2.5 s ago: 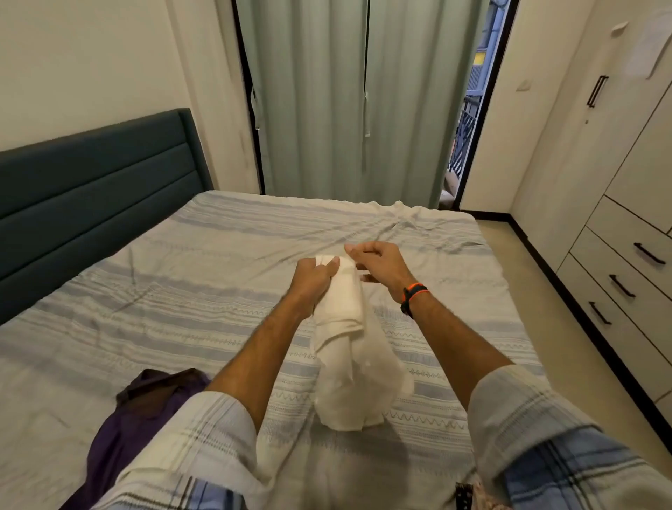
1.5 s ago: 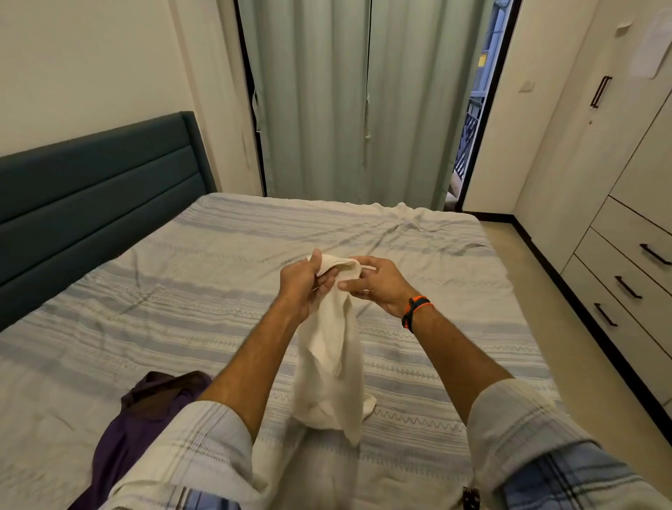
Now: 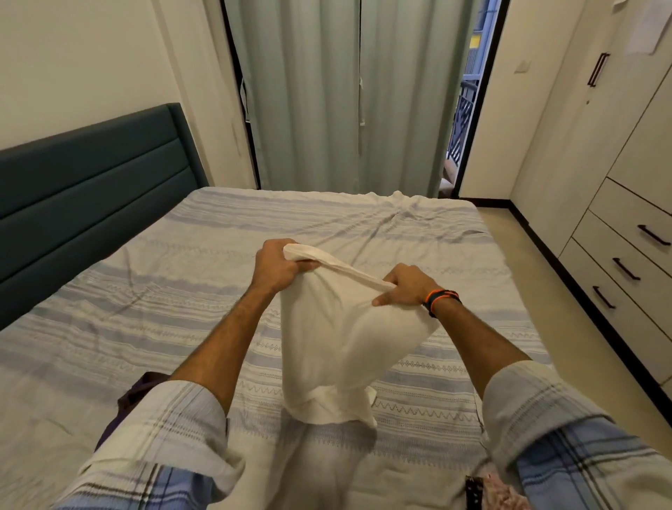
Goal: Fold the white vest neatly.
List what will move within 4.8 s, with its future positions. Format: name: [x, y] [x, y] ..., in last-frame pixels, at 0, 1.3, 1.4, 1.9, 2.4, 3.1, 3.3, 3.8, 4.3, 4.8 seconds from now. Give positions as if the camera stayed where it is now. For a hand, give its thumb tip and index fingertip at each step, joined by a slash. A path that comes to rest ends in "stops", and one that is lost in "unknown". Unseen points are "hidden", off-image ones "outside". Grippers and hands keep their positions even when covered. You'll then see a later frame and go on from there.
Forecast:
white vest: [341, 331] [338, 310] [340, 304] [353, 278] [345, 331] [364, 404] [364, 406] [349, 353] [342, 236] [362, 193]
left hand: [318, 263]/[308, 256] [267, 198]/[274, 200] [265, 185]/[268, 182] [260, 107]/[265, 105] [279, 242]/[285, 250] [303, 374]/[308, 380] [305, 386]/[307, 389] [299, 310]/[303, 314] [293, 154]/[298, 155] [292, 137]/[300, 133]
right hand: [373, 304]/[388, 300] [401, 211]/[393, 206] [409, 199]/[393, 186] [447, 106]/[423, 89] [409, 243]/[412, 253] [412, 369]/[411, 373] [409, 376]/[408, 379] [388, 303]/[387, 308] [387, 150]/[383, 157] [426, 133]/[419, 129]

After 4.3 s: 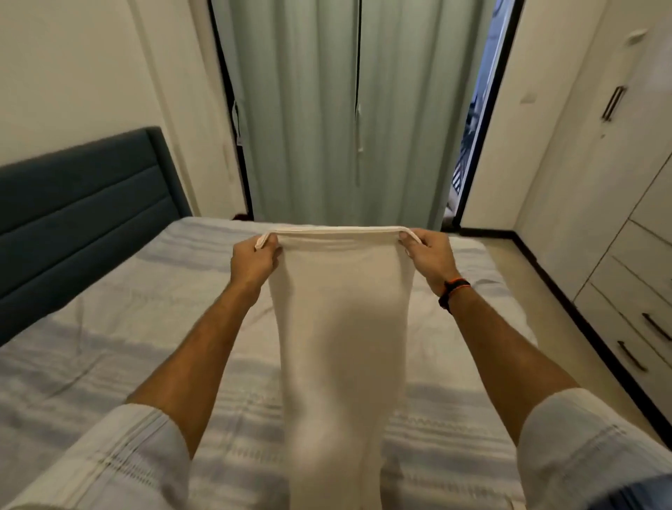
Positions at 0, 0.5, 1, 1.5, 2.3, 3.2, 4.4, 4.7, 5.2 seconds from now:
white vest: [339, 363] [366, 320] outside outside outside outside outside outside outside
left hand: [272, 240]/[280, 244] [261, 259]/[273, 257] outside outside outside outside outside outside outside
right hand: [402, 236]/[397, 248] [483, 257]/[468, 246] outside outside outside outside outside outside outside

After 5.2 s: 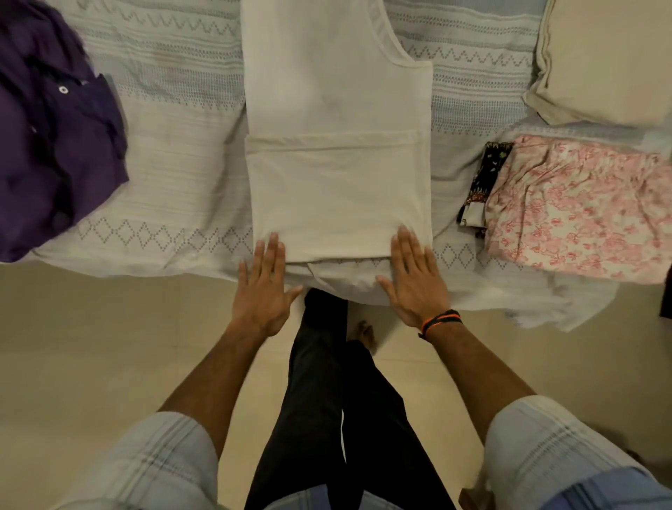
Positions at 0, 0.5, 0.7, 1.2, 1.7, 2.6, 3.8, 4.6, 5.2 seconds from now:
white vest: [338, 131] [337, 146] [337, 150] [339, 131] [354, 220] [344, 154] [343, 145] [346, 140] [359, 231]
left hand: [301, 283]/[275, 243] [336, 262]/[321, 216] [291, 259]/[303, 214] [257, 260]/[278, 221] [266, 352]/[290, 313] [249, 165]/[253, 169] [305, 197]/[272, 161] [290, 218]/[304, 190] [297, 300]/[310, 272]
right hand: [380, 274]/[398, 238] [369, 266]/[369, 223] [391, 251]/[383, 219] [438, 247]/[422, 217] [481, 331]/[453, 305] [451, 144]/[451, 143] [393, 187]/[418, 149] [434, 213]/[418, 186] [465, 272]/[448, 255]

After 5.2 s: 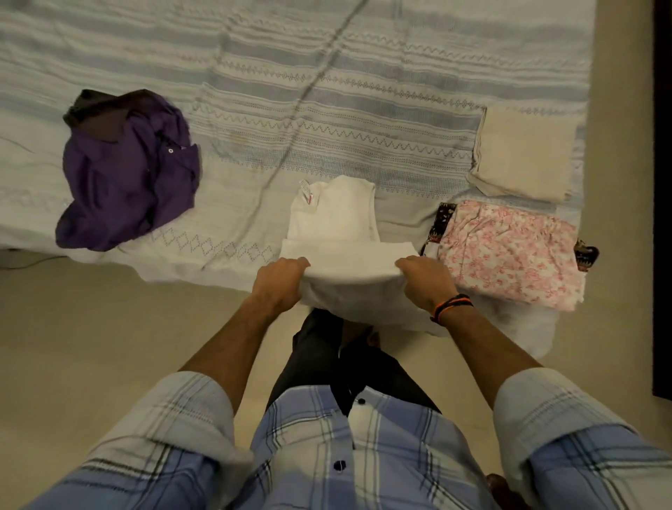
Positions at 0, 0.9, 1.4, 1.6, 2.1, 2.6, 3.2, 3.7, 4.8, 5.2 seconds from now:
white vest: [341, 244] [348, 208] [344, 196] [345, 201] [345, 198] [347, 198] [345, 203] [343, 202] [406, 150] [462, 161]
left hand: [293, 281]/[304, 266] [291, 177]/[281, 178] [326, 201]/[313, 181] [337, 213]/[319, 186] [341, 209]/[326, 178] [321, 204]/[298, 179] [315, 202]/[299, 206] [311, 203]/[299, 202] [366, 143]/[355, 139] [424, 154]/[406, 148]
right hand: [411, 276]/[402, 267] [402, 182]/[404, 180] [348, 193]/[363, 173] [345, 206]/[362, 183] [338, 198]/[352, 173] [378, 195]/[402, 174] [373, 196]/[391, 195] [377, 200]/[388, 196] [451, 154]/[460, 154] [514, 162]/[519, 157]

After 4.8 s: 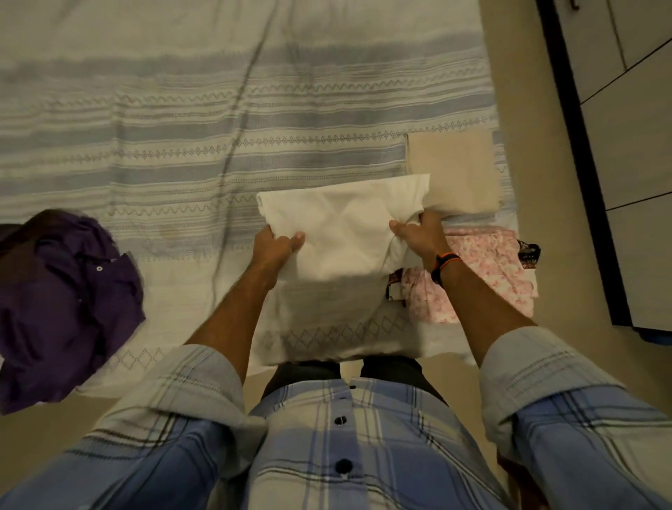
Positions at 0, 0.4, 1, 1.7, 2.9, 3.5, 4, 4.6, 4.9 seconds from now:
white vest: [343, 226] [386, 223] [440, 212] [449, 170] [445, 181] [442, 191] [442, 190] [437, 171] [437, 171]
left hand: [303, 235]/[290, 226] [362, 230]/[343, 222] [422, 208]/[399, 202] [432, 155]/[415, 152] [418, 171]/[404, 169] [453, 200]/[434, 157] [452, 197]/[433, 155] [471, 204]/[440, 180] [420, 236]/[389, 213]
right hand: [387, 222]/[395, 212] [446, 213]/[450, 201] [502, 199]/[504, 193] [508, 151]/[509, 145] [499, 162]/[501, 162] [454, 186]/[468, 160] [451, 186]/[462, 165] [478, 193]/[486, 167] [444, 216]/[444, 196]

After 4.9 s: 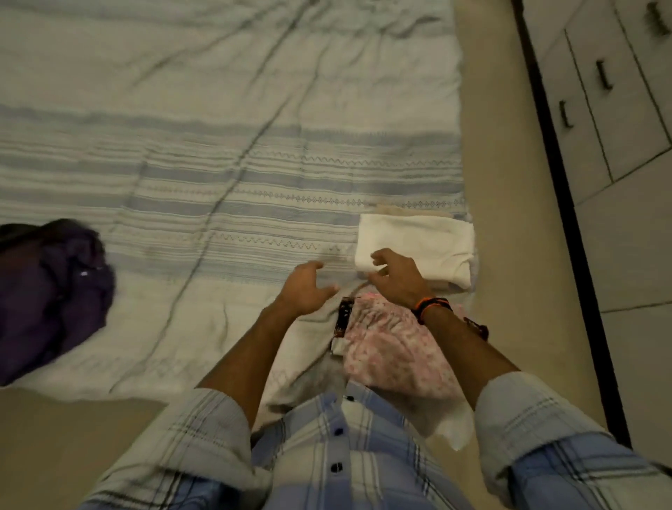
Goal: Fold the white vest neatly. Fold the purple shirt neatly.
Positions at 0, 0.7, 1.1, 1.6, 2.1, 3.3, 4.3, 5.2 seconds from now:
purple shirt: [52, 294] [52, 294] [52, 294] [52, 294] [73, 290] [6, 277] outside [138, 190]
left hand: [339, 288]/[320, 264] [66, 398]/[58, 379] outside outside outside/[1, 338] outside outside outside
right hand: [366, 275]/[373, 258] [105, 368]/[116, 347] [38, 349]/[45, 334] [14, 318]/[25, 307] [3, 348]/[22, 323] outside outside outside

